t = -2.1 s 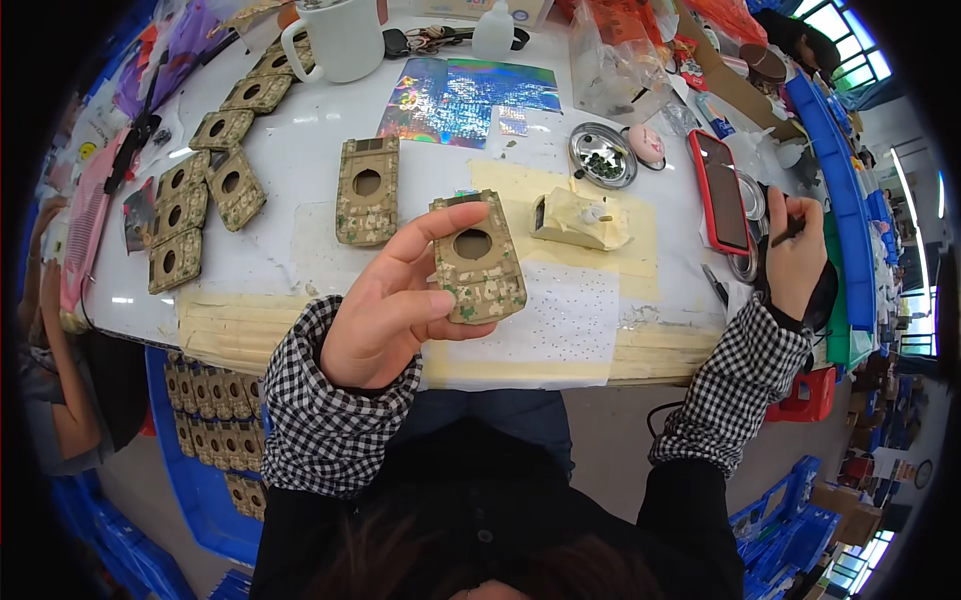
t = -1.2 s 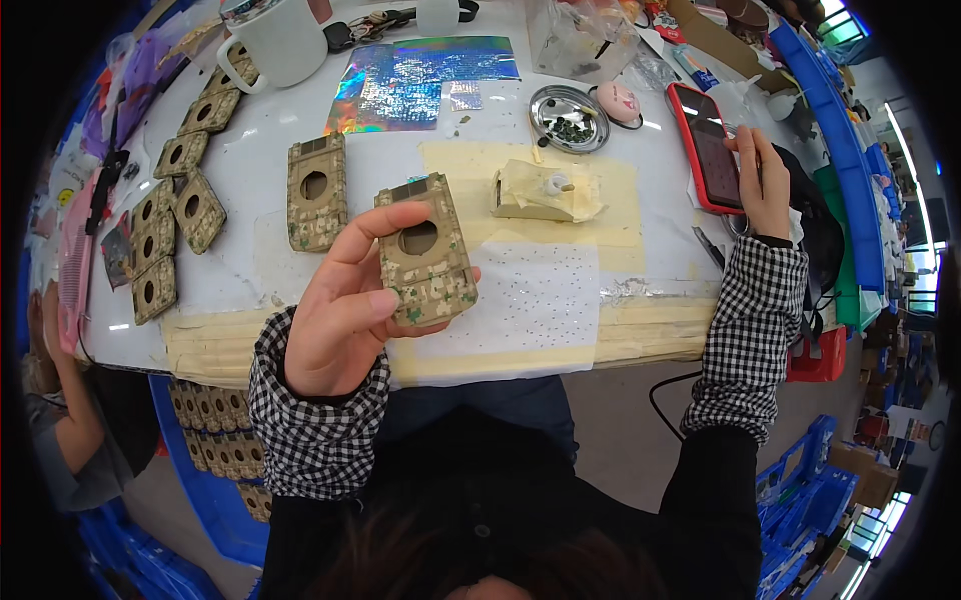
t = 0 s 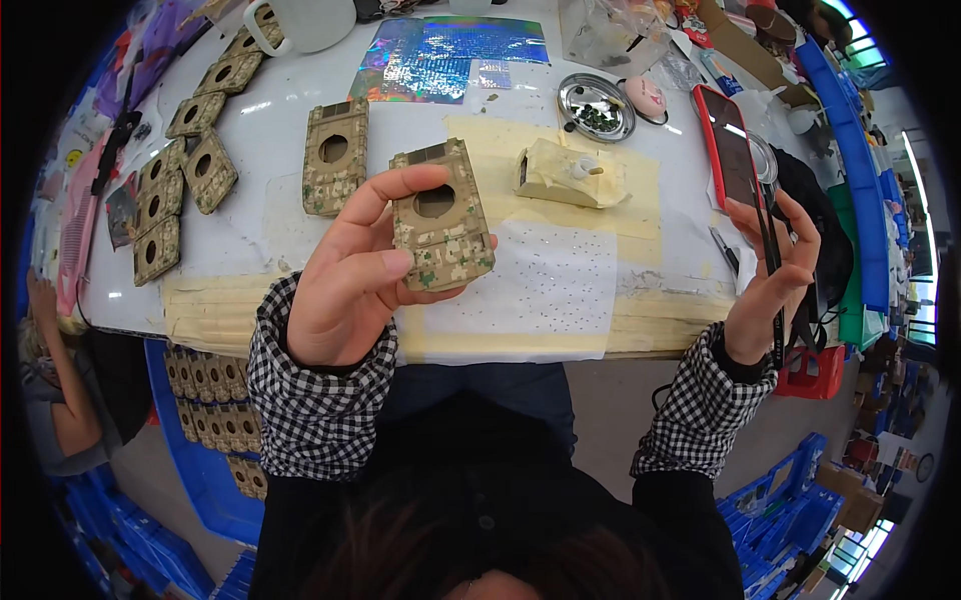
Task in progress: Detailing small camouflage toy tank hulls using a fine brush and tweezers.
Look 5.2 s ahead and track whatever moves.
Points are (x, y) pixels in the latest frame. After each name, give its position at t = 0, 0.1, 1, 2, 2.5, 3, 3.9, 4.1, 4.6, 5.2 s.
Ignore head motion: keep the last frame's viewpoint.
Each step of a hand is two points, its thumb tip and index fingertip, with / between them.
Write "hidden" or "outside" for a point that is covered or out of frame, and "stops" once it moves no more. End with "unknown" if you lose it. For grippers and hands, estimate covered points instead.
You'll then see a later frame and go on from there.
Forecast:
black tweezers: (770, 255) (758, 251) (674, 313) (661, 316) (657, 315) (656, 314) (655, 311) (655, 309) (690, 285) (600, 215)
right hand: (808, 274)/(777, 194) (791, 260)/(763, 201) (617, 305)/(619, 275) (601, 312)/(607, 301) (599, 311)/(607, 301) (598, 309)/(604, 298) (597, 306)/(600, 297) (599, 307)/(602, 298) (619, 284)/(625, 268) (508, 240)/(509, 223)

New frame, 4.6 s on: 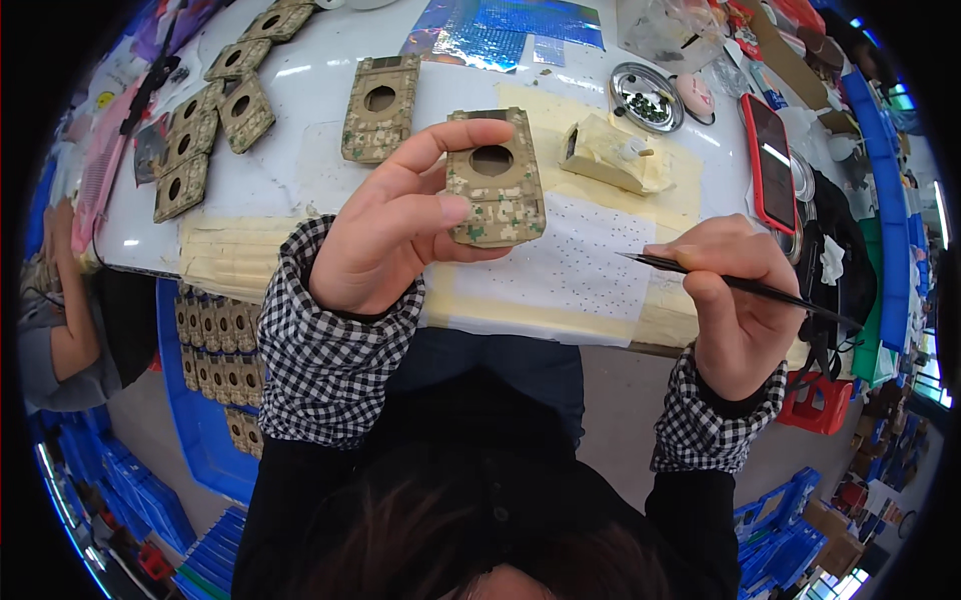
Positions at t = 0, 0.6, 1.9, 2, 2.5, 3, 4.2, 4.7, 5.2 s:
black tweezers: (739, 283) (664, 197) (653, 193) (651, 193) (645, 191) (647, 193) (631, 215) (625, 210) (621, 208)
left hand: (467, 197)/(503, 128) (478, 209)/(515, 128) (478, 201)/(512, 152) (477, 200)/(497, 165) (480, 203)/(480, 175) (478, 207)/(480, 180) (472, 202)/(486, 173) stops
right hand: (670, 273)/(676, 257) (565, 208)/(569, 191) (558, 211)/(564, 180) (559, 214)/(562, 181) (559, 211)/(562, 178) (559, 212)/(562, 179) (535, 225)/(540, 192) (533, 222)/(535, 190) (531, 219)/(535, 190)

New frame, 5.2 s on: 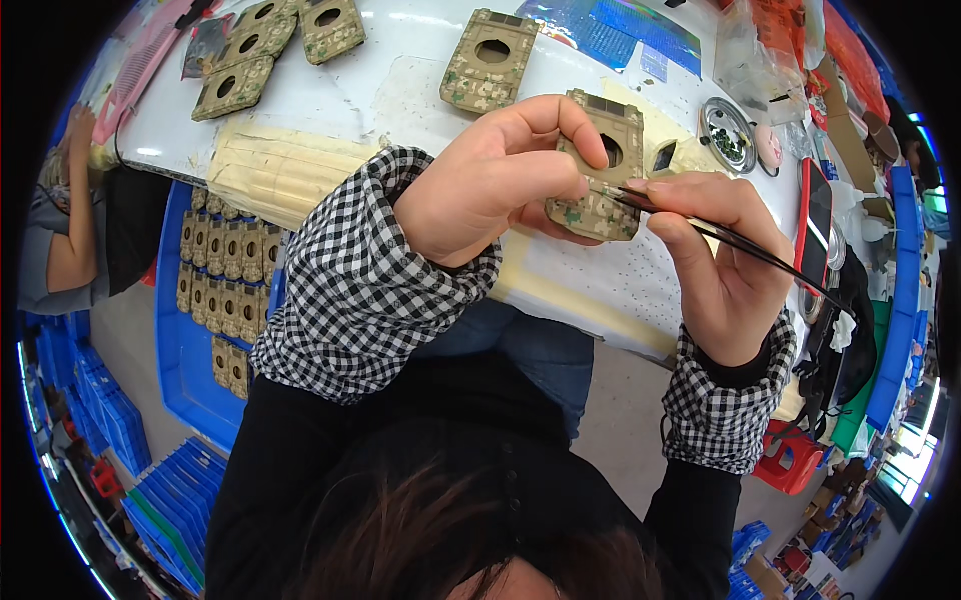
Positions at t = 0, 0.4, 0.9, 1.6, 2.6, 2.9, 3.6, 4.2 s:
black tweezers: (728, 237) (735, 227) (811, 223) (777, 245) (735, 253) (732, 249) (799, 268) (814, 295)
small wooden glue applicator stick: hidden hidden hidden (741, 191) (686, 205) (684, 207) (778, 208) (728, 175)
left hand: (582, 183)/(598, 159) (580, 182)/(596, 157) (572, 179)/(591, 157) (579, 160)/(602, 134) (588, 175)/(613, 139) stops
right hand: (642, 219)/(656, 195) (656, 215)/(666, 188) (809, 192)/(774, 151) (751, 194)/(769, 185) (671, 206)/(695, 198) (668, 206)/(690, 198) (785, 208)/(778, 203) (841, 268)/(813, 187)

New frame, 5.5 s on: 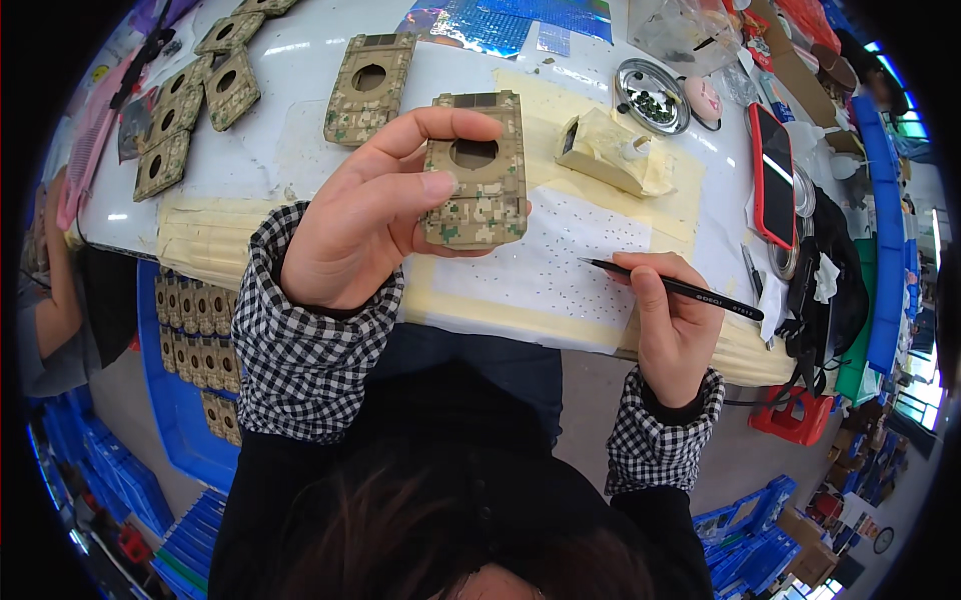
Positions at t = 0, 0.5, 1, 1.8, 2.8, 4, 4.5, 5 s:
camouflage toy tank hull: hidden (476, 171) (476, 171) (477, 173) (479, 171) (512, 124) (497, 131) (522, 136)
black tweezers: (676, 286) (676, 287) (660, 310) (631, 350) (669, 323) (862, 273) (794, 169) (763, 221)

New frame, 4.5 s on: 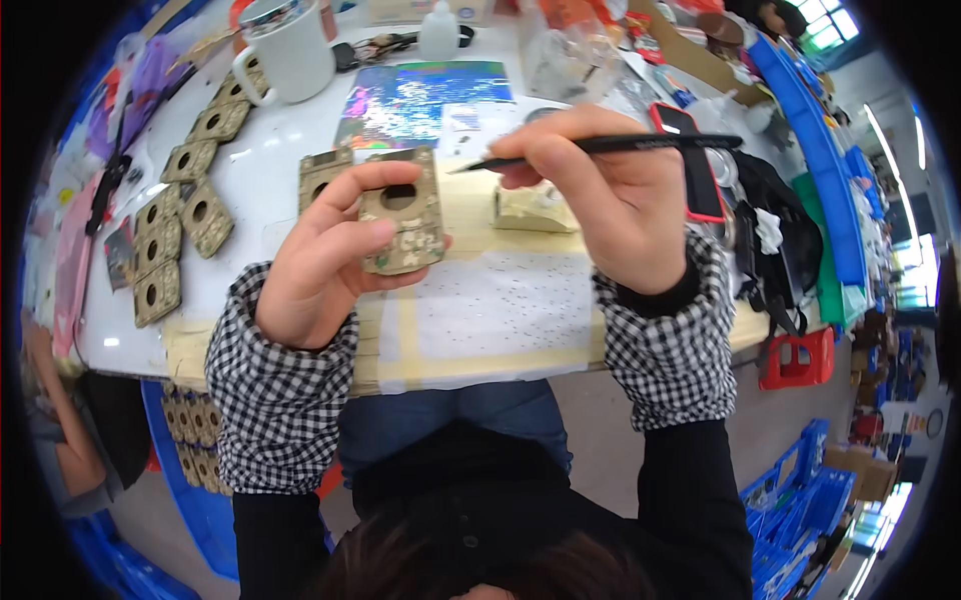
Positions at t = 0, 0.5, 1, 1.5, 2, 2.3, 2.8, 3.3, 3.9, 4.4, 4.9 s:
camouflage toy tank hull: (401, 211) (419, 209) (423, 211) (422, 211) (419, 211) (421, 211) (423, 212) hidden hidden (424, 213) (424, 214)
black tweezers: (608, 144) (591, 196) (576, 201) (566, 205) (561, 197) stops
left hand: (390, 212)/(417, 167) (404, 215)/(436, 164) (420, 217)/(444, 166) stops
right hand: (530, 145)/(506, 143) (516, 210)/(501, 202) (495, 221)/(486, 208) (498, 220)/(482, 206) (500, 211)/(481, 203) stops

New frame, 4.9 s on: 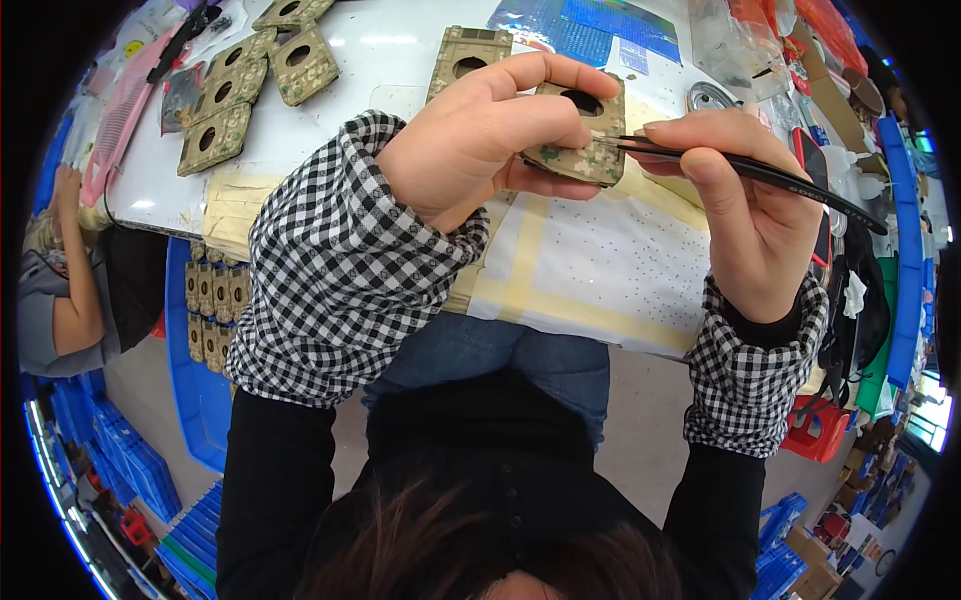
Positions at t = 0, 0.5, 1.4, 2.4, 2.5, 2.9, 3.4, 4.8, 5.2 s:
camouflage toy tank hull: (578, 127) (571, 123) (570, 119) (595, 149) (595, 148) (594, 147) (593, 148) (554, 99) (550, 90)
black tweezers: (749, 168) (792, 155) (759, 205) (744, 198) (745, 199) (741, 198) (748, 194) (680, 233) (698, 220)
small wooden glue applicator stick: hidden hidden (710, 165) (668, 162) (667, 162) (663, 160) (675, 158) (716, 163) (716, 163)
left hand: (585, 125)/(612, 91) (580, 120)/(606, 89) (571, 132)/(595, 97) (596, 164)/(621, 129) (595, 163)/(620, 128) (599, 163)/(621, 129) (599, 162)/(621, 129) (539, 70)/(576, 63) (532, 61)/(570, 56)
right hand: (687, 155)/(660, 132) (779, 135)/(730, 86) (723, 171)/(740, 157) (686, 157)/(687, 143) (684, 158)/(685, 147) (677, 157)/(678, 148) (696, 151)/(691, 144) (632, 228)/(645, 172) (640, 216)/(634, 189)

